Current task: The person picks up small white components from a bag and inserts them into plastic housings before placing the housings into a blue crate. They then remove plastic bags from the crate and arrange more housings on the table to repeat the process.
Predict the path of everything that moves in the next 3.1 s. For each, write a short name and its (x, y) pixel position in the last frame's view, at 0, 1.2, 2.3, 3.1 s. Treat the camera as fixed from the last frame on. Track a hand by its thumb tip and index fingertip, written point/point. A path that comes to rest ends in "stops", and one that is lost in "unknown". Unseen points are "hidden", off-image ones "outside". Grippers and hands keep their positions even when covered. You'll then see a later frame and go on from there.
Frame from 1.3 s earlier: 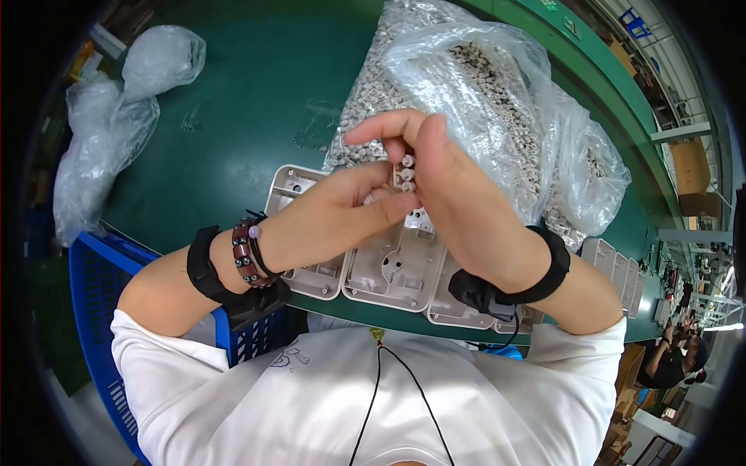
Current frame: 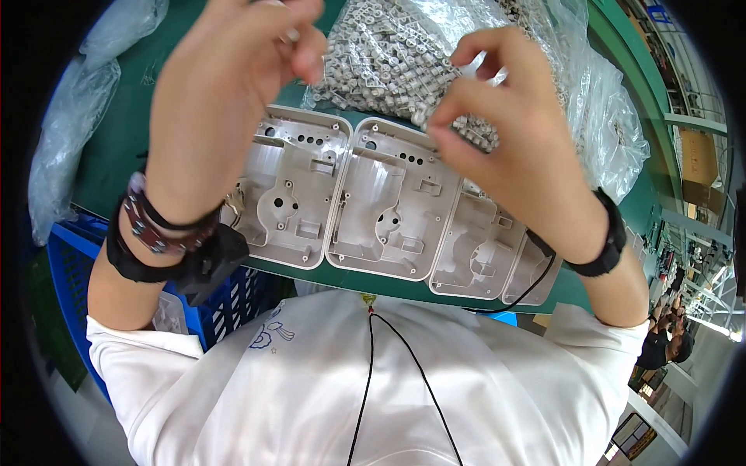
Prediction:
small white plastic button strip: (484, 70) (371, 111) hidden hidden
left hand: (303, 1)/(330, 2) (363, 136)/(398, 52) unknown
right hand: (469, 122)/(462, 110) (415, 118)/(402, 105) (324, 137)/(325, 131) (620, 130)/(617, 123)

